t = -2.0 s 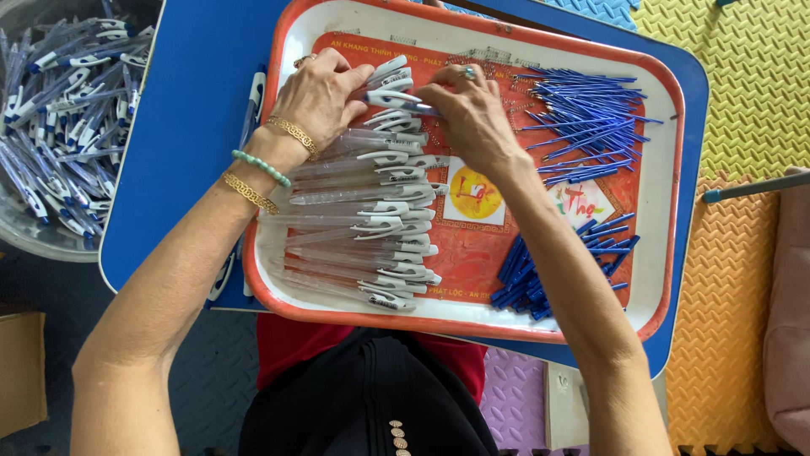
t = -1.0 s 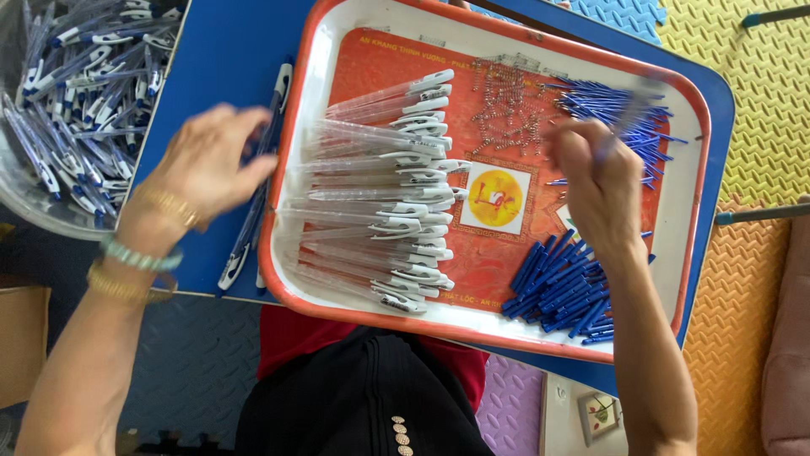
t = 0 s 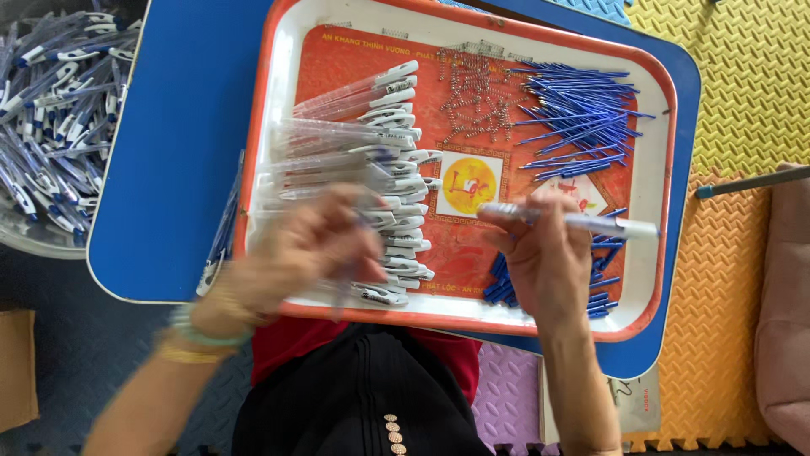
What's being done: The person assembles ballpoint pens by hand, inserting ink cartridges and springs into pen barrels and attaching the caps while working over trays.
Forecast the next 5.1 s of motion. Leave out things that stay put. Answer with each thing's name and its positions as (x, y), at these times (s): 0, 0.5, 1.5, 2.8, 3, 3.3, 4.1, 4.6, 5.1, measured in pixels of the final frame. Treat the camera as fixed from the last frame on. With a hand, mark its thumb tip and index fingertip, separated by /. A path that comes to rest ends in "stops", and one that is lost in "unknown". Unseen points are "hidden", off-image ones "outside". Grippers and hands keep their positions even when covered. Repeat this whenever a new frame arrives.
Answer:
blue and white pen: (570, 220) (551, 288) (484, 365) (606, 239) (544, 238) (518, 239) (656, 157) (649, 137) (575, 183)
blue and white pen: (361, 228) (420, 276) (427, 269) (420, 280) (422, 253) (399, 230) (417, 205) (440, 146) (416, 81)
blue ink cartridge: hidden hidden hidden hidden hidden hidden (541, 179) (565, 171) (547, 192)
left hand: (364, 241)/(381, 210) (429, 284)/(440, 252) (443, 275)/(444, 245) (434, 289)/(447, 260) (451, 249)/(447, 249) (435, 232)/(435, 235) (429, 218)/(443, 188) (450, 133)/(447, 163) (370, 65)/(401, 83)
right hand: (547, 206)/(528, 203) (476, 273)/(499, 267) (449, 296)/(452, 302) (567, 234)/(581, 216) (514, 236)/(474, 238) (480, 240)/(463, 233) (602, 159)/(595, 189) (613, 137)/(612, 125) (550, 207)/(555, 187)

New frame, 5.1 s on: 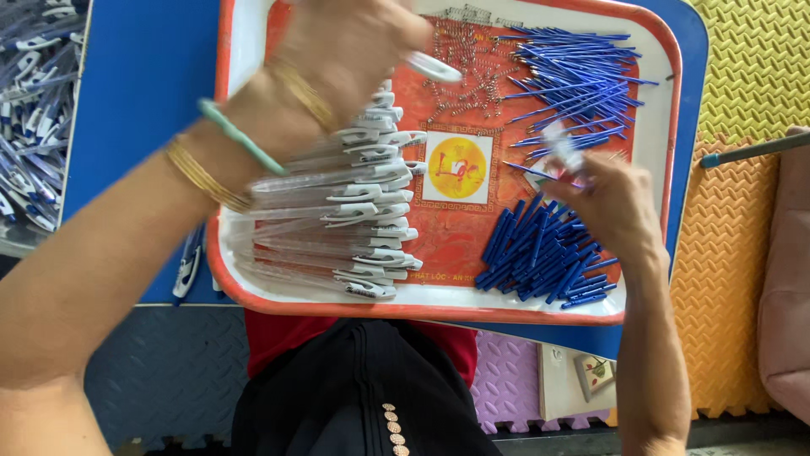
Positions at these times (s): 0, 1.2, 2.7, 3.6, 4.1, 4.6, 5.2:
blue and white pen: (572, 162) (611, 211) (543, 195) (572, 266) (491, 335) (597, 195) (735, 197)
blue and white pen: (192, 247) (192, 247) (453, 235) (434, 234) (443, 219) (453, 245) (417, 278)
blue plastic pen plunger: hidden hidden hidden hidden hidden (503, 212) (615, 223)
blue ink cartridge: (542, 174) (557, 158) stops
left hand: (347, 39)/(381, 59) (212, 170)/(203, 130) (440, 258)/(458, 228) (432, 222)/(461, 207) (432, 229)/(451, 206) (443, 244)/(469, 241) (429, 280)/(451, 257)
right hand: (546, 189)/(551, 167) (587, 209)/(591, 205) (501, 211)/(484, 192) (489, 238)/(503, 235) (460, 248)/(468, 258) (515, 211)/(495, 204) (677, 199)/(649, 208)

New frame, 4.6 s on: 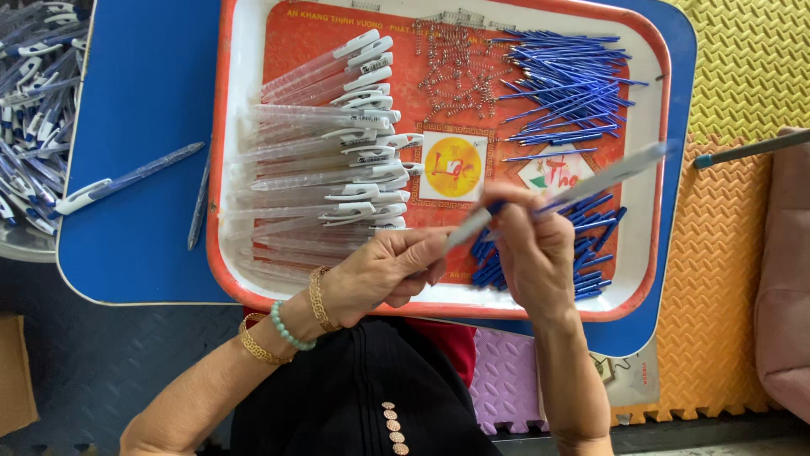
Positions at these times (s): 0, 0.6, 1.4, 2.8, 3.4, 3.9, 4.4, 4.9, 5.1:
blue and white pen: (589, 187) (724, 186) (702, 69) (630, 91) (570, 120) (564, 113) (567, 109) (735, 65) (684, 175)
blue and white pen: (449, 241) (414, 274) (405, 241) (437, 70) (326, 10) (308, 37) stops
blue plastic pen plunger: (497, 206) (608, 215) hidden hidden hidden hidden hidden hidden hidden
left hand: (439, 240)/(465, 236) (426, 275)/(447, 253) (411, 247)/(430, 219) (441, 108)/(413, 130) (357, 58)/(377, 28) (530, 138)/(506, 115) (518, 82)/(501, 98) (301, 57)/(339, 30) (166, 185)/(152, 138)
right hand: (509, 205)/(489, 198) (668, 190)/(641, 200) (645, 87)/(628, 116) (602, 119)/(602, 130) (563, 132)/(567, 118) (540, 131)/(579, 110) (551, 134)/(576, 105) (696, 92)/(688, 102) (672, 163)/(688, 157)

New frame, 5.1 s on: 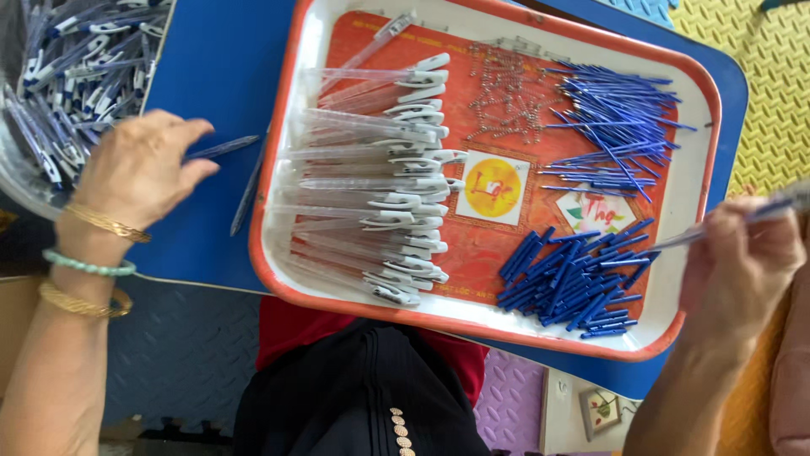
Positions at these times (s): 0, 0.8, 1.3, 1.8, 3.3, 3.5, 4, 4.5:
orange plastic tray: (486, 175) (486, 175) (486, 175) (492, 175) outside outside outside outside
steel tray: hidden hidden hidden outside outside outside outside (22, 41)
blue and white pen: (728, 225) (482, 248) (616, 253) (700, 268) outside outside outside outside
blue and white pen: (190, 157) (448, 270) (326, 234) (199, 221) (172, 202) stops
left hand: (215, 172)/(209, 126) (427, 318)/(446, 313) (331, 252)/(337, 224) (214, 237)/(197, 198) outside outside outside (40, 146)/(30, 155)
right hand: (716, 211)/(734, 208) (460, 236)/(441, 248) (547, 238)/(545, 233) (678, 256)/(679, 283) outside outside outside outside

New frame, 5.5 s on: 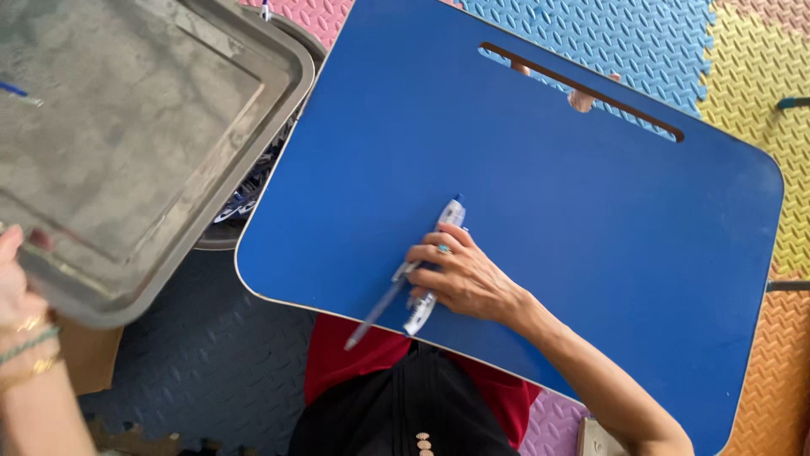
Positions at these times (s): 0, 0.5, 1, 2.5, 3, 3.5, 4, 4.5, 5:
steel tray: (101, 127) (323, 152) (460, 175) (576, 237) stops
blue and white pen: hidden hidden hidden (728, 374) (696, 362) (691, 364) (798, 399) (746, 302) (657, 337)
blue and white pen: (386, 301) (526, 317) (725, 298) (580, 318) (565, 319) (569, 322) (572, 318) (536, 330) (515, 300)
blue and white pen: (433, 241) (597, 330) hidden (616, 292) stops
blue and white pen: (434, 289) (571, 356) hidden (602, 308) stops
blue plastic pen plunger: hidden hidden hidden hidden hidden hidden hidden (650, 315) (620, 354)
left hand: (17, 225)/(28, 225) (229, 254)/(229, 248) (412, 284)/(410, 290) (554, 329)/(575, 308) (565, 314)/(582, 300) (566, 323)/(576, 299) (564, 325)/(576, 300) (536, 334)/(559, 313) (532, 307)/(535, 309)
right hand: (410, 291)/(416, 281) (536, 369)/(566, 342) (720, 349)/(734, 345) (684, 354)/(694, 352) (632, 327)/(649, 330) (599, 318)/(630, 330) (683, 341)/(654, 336) (698, 299)/(667, 320) (631, 330)/(639, 323)

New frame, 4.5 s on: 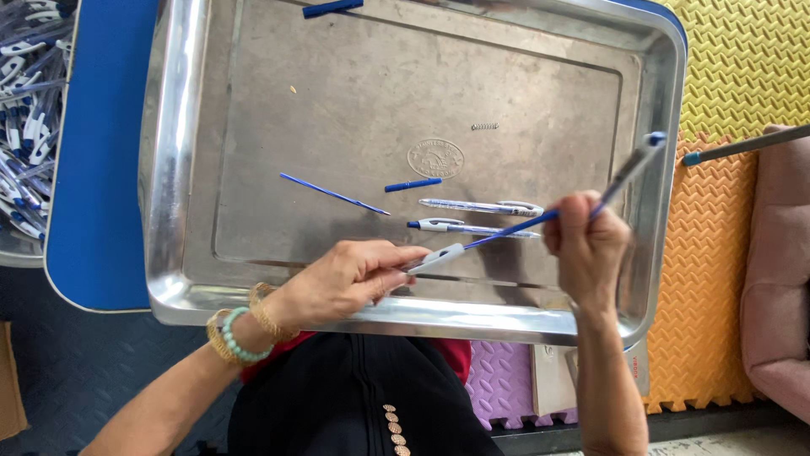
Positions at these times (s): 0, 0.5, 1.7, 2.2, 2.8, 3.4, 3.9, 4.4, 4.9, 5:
blue and white pen: (614, 187) (539, 244) (527, 239) (526, 252) (523, 260) (486, 267) (555, 218) (524, 263) (520, 280) (507, 271)
blue and white pen: (399, 271) (363, 246) (334, 264) (249, 288) (260, 286) stops
blue plastic pen plunger: (333, 8) (333, 8) (333, 8) (333, 8) (333, 8) (333, 8) (333, 8) (347, 17) (434, 93) (479, 141)
blue plastic pen plunger: (532, 223) (517, 267) stops
blue ink cartridge: (487, 238) (461, 246) (505, 238) (507, 256) (504, 265) (501, 275) (511, 272) (521, 269) (519, 287) (505, 277)
left hand: (404, 274)/(429, 246) (390, 248)/(395, 249) (334, 269)/(353, 251) (257, 292)/(274, 282) (409, 228)/(406, 229) (469, 170)/(460, 171) (369, 98)/(376, 68) (340, 35)/(344, 18) (424, 102)/(429, 96) (466, 147)/(474, 142)
right hand: (569, 196)/(546, 225) (514, 244)/(521, 234) (517, 266)/(527, 242) (517, 272)/(527, 253) (521, 280)/(528, 262) (485, 280)/(497, 269) (550, 236)/(563, 221) (536, 279)/(528, 260) (541, 293)/(525, 271) (527, 286)/(512, 266)

